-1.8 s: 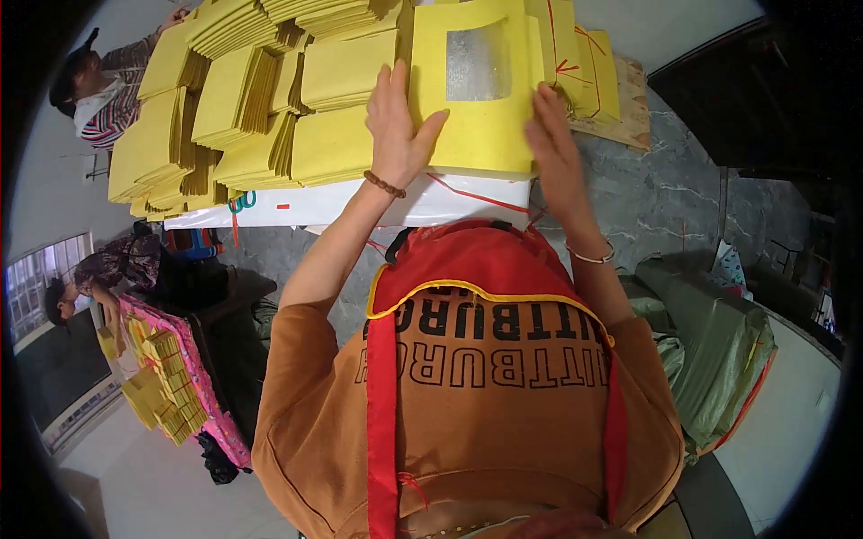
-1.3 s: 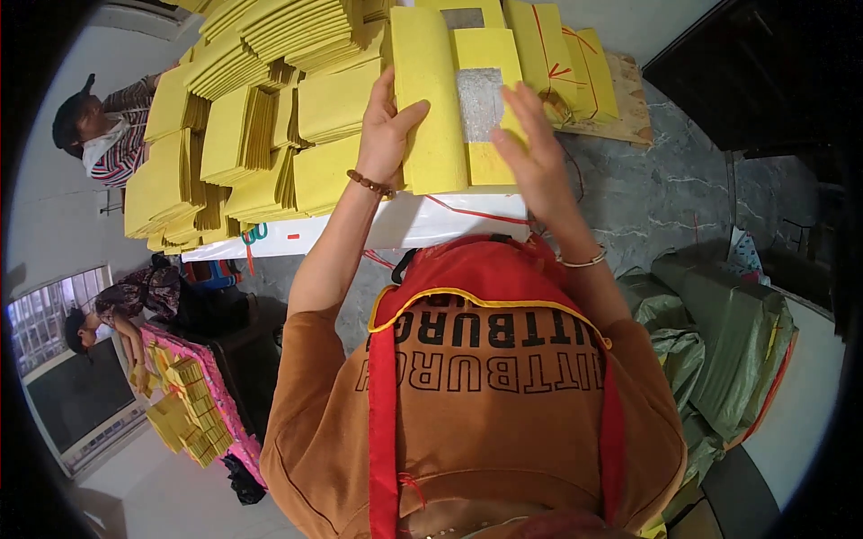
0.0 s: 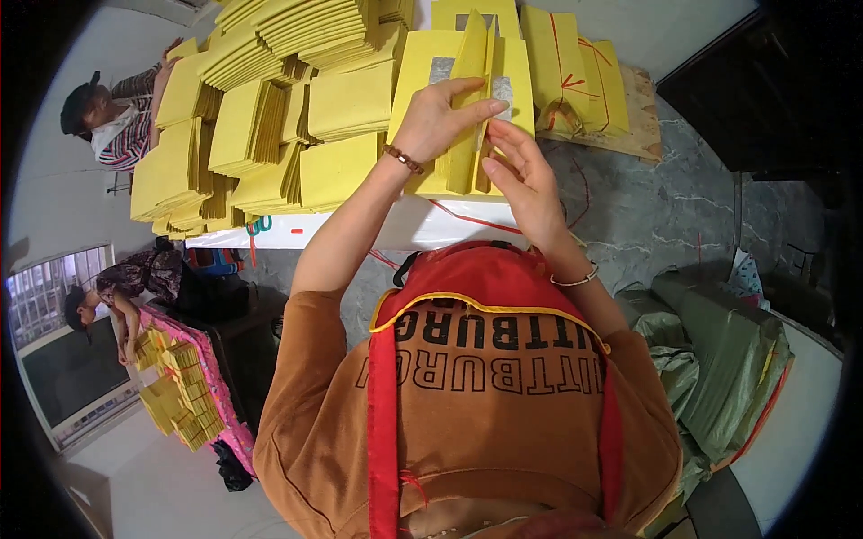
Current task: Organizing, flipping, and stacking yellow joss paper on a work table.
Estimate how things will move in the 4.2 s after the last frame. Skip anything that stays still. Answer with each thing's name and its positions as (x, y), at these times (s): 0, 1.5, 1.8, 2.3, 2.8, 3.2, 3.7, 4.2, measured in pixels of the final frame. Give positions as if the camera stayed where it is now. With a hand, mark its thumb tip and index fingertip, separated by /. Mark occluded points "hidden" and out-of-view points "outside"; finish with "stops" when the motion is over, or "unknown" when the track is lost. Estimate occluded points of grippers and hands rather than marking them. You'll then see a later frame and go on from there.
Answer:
left hand: (498, 108)/(475, 85) (477, 105)/(473, 84) (487, 110)/(460, 68) (469, 110)/(469, 73) (504, 108)/(466, 68) (462, 102)/(454, 74) (505, 109)/(468, 70) (480, 106)/(469, 93)
right hand: (489, 162)/(492, 123) (514, 88)/(480, 81) (516, 93)/(478, 86) (516, 107)/(482, 98) (512, 113)/(483, 106) stops

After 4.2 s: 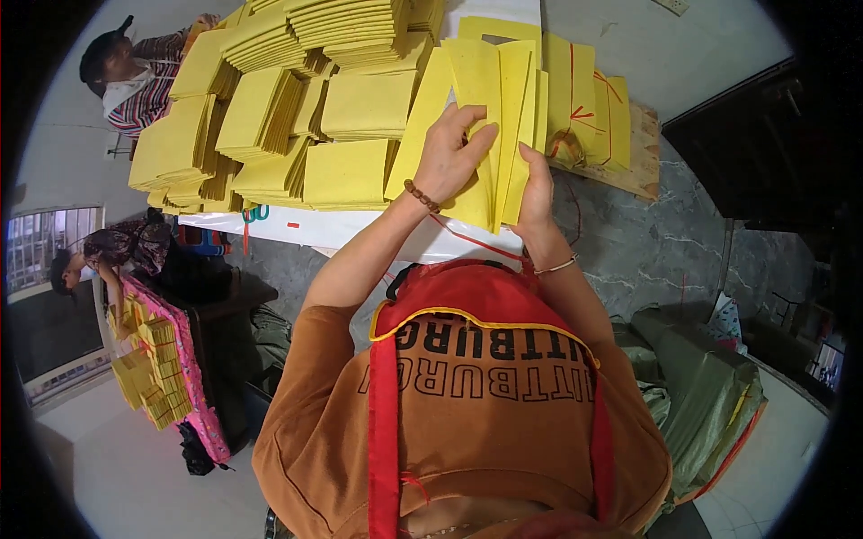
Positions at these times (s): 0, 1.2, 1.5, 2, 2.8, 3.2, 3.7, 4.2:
yellow joss paper sheets with silver foil square: (498, 127) (498, 127) (496, 128) (493, 124) (492, 127) (490, 124) (490, 132) (474, 129)
left hand: (497, 132)/(487, 117) (494, 132)/(485, 127) (489, 124)/(492, 108) (513, 134)/(493, 108) (483, 121)/(478, 113) (508, 128)/(491, 107) (488, 115)/(485, 114) (473, 108)/(479, 98)
right hand: (524, 145)/(495, 132) (525, 147)/(496, 132) (522, 148)/(497, 135) (515, 149)/(494, 139) (511, 148)/(493, 132) (507, 151)/(496, 131) (510, 151)/(494, 132) (481, 153)/(490, 111)

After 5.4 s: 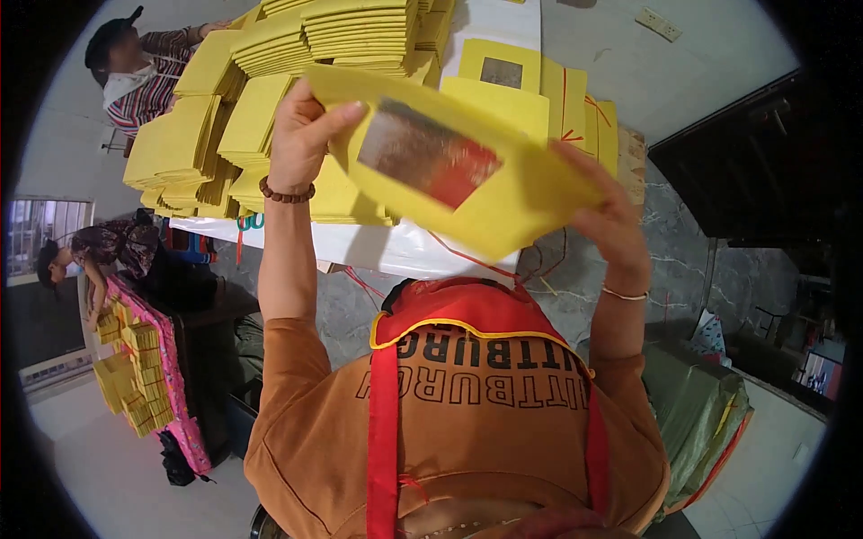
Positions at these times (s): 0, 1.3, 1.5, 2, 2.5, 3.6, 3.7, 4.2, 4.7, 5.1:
yellow joss paper sheets with silver foil square: (438, 158) (570, 130) (657, 155) (627, 143) (578, 104) (525, 89) (534, 78) (531, 56) (528, 62) (522, 62)
yellow joss paper sheets with silver foil square: (500, 70) (500, 70) (500, 70) (495, 88) outside (527, 82) (536, 73) (531, 53) (529, 61) (522, 59)
left hand: (366, 115)/(367, 86) (543, 100)/(552, 78) outside/(558, 6) (476, 75)/(452, 59) outside (511, 66)/(497, 44) (522, 49)/(503, 5) (495, 40)/(493, 37) (484, 52)/(486, 45) (478, 50)/(479, 41)
right hand: (568, 216)/(554, 143) (630, 191)/(623, 161) (676, 191)/(672, 185) (640, 172)/(635, 168) (588, 118)/(582, 115) (554, 87)/(542, 87) (556, 86)/(553, 82) (580, 103)/(582, 81) (574, 86)/(575, 80) (556, 91)/(559, 82)

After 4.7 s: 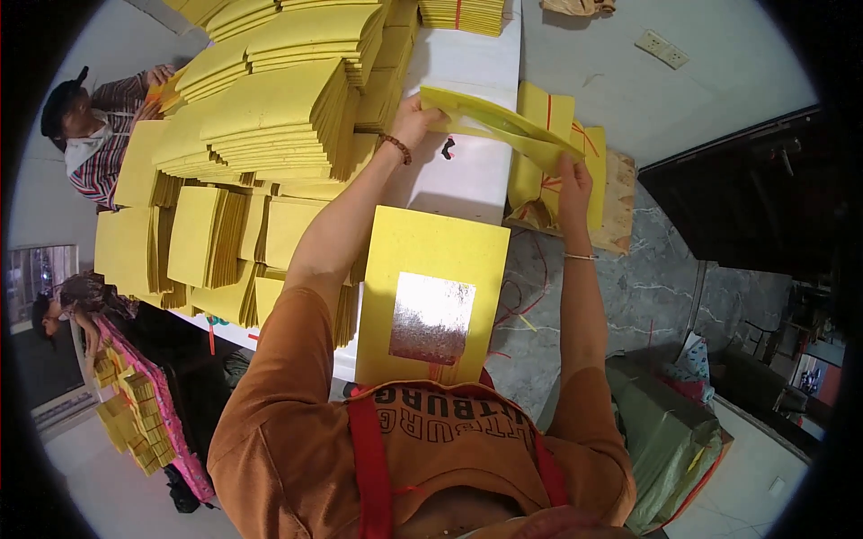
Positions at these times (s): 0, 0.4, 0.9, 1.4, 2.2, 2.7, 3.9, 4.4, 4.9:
yellow joss paper sheets with silver foil square: (499, 129) (492, 127) (489, 125) (488, 122) (494, 131) (496, 103) (498, 115) (465, 154) (456, 164)
yellow joss paper sheets with silver foil square: (499, 132) (492, 127) (488, 124) (487, 123) (492, 131) (495, 103) (497, 115) (464, 154) (455, 165)
left hand: (444, 118)/(448, 106) (437, 115)/(440, 100) (443, 109)/(418, 76) (438, 102)/(422, 74) (440, 100)/(426, 81) (467, 104)/(472, 89) (464, 119)/(458, 89) (436, 146)/(429, 134) (427, 138)/(424, 120)
right hand: (554, 161)/(557, 147) (531, 168)/(537, 150) (526, 156)/(532, 132) (528, 151)/(528, 145) (535, 153)/(528, 146) (523, 146)/(515, 133) (512, 143)/(516, 136) (503, 180)/(510, 159) (499, 186)/(504, 164)

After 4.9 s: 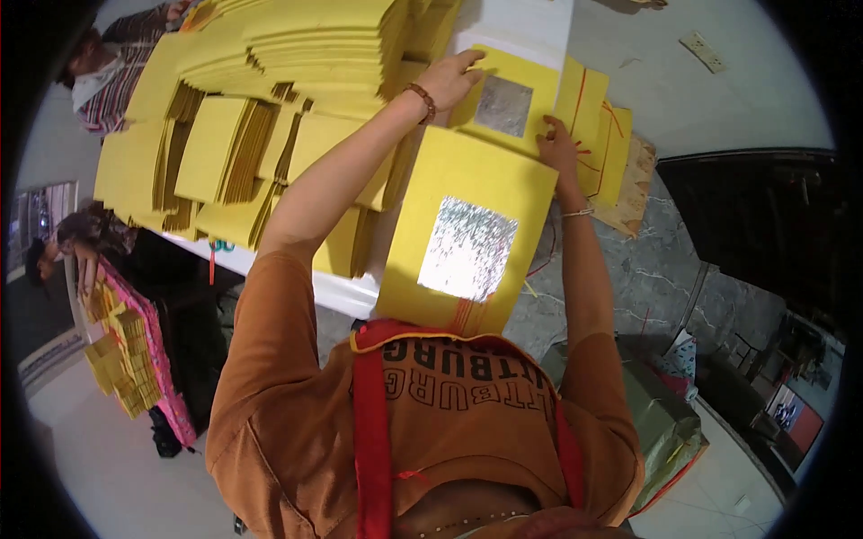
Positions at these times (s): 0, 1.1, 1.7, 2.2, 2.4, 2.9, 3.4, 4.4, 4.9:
left hand: (481, 73)/(479, 56) (425, 318)/(442, 282) (429, 310)/(435, 296) (432, 294)/(429, 286) (430, 293)/(428, 286) (433, 279)/(428, 278) (404, 251)/(437, 245) (420, 220)/(402, 226) (424, 213)/(401, 220)
right hand: (538, 136)/(547, 117) (553, 239)/(558, 217) (502, 297)/(496, 286) (498, 305)/(494, 288) (500, 315)/(493, 293) (499, 311)/(498, 284) (500, 294)/(503, 273) (507, 273)/(520, 244) (509, 263)/(520, 238)

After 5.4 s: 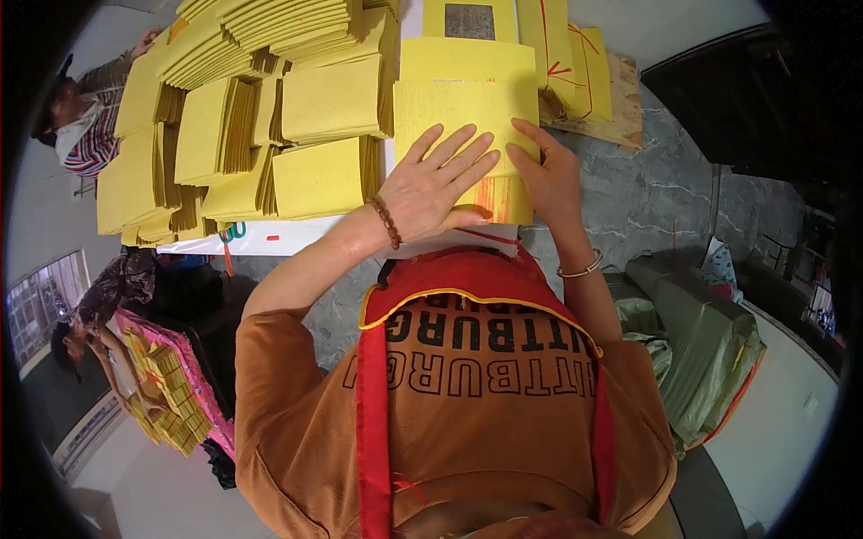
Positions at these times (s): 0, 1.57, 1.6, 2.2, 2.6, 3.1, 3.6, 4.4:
yellow foil joss paper sheets with red streaks: (465, 128) (330, 175) (331, 174) (321, 176) stops
yellow foil joss paper sheets with red streaks: (468, 61) (468, 61) (468, 61) (468, 61) (471, 122) (471, 122) (470, 122) (469, 153)
left hand: (483, 219)/(495, 151) (325, 196)/(344, 165) (328, 198)/(347, 166) (399, 195)/(406, 160) (456, 211)/(462, 191) (454, 194)/(451, 189) (450, 186)/(450, 186) (417, 205)/(431, 181)
right hand: (513, 151)/(516, 128) (545, 164)/(540, 142) (544, 165)/(539, 144) (530, 170)/(531, 146) (527, 170)/(529, 148) (525, 168)/(527, 144) (545, 165)/(531, 146) (512, 201)/(506, 183)

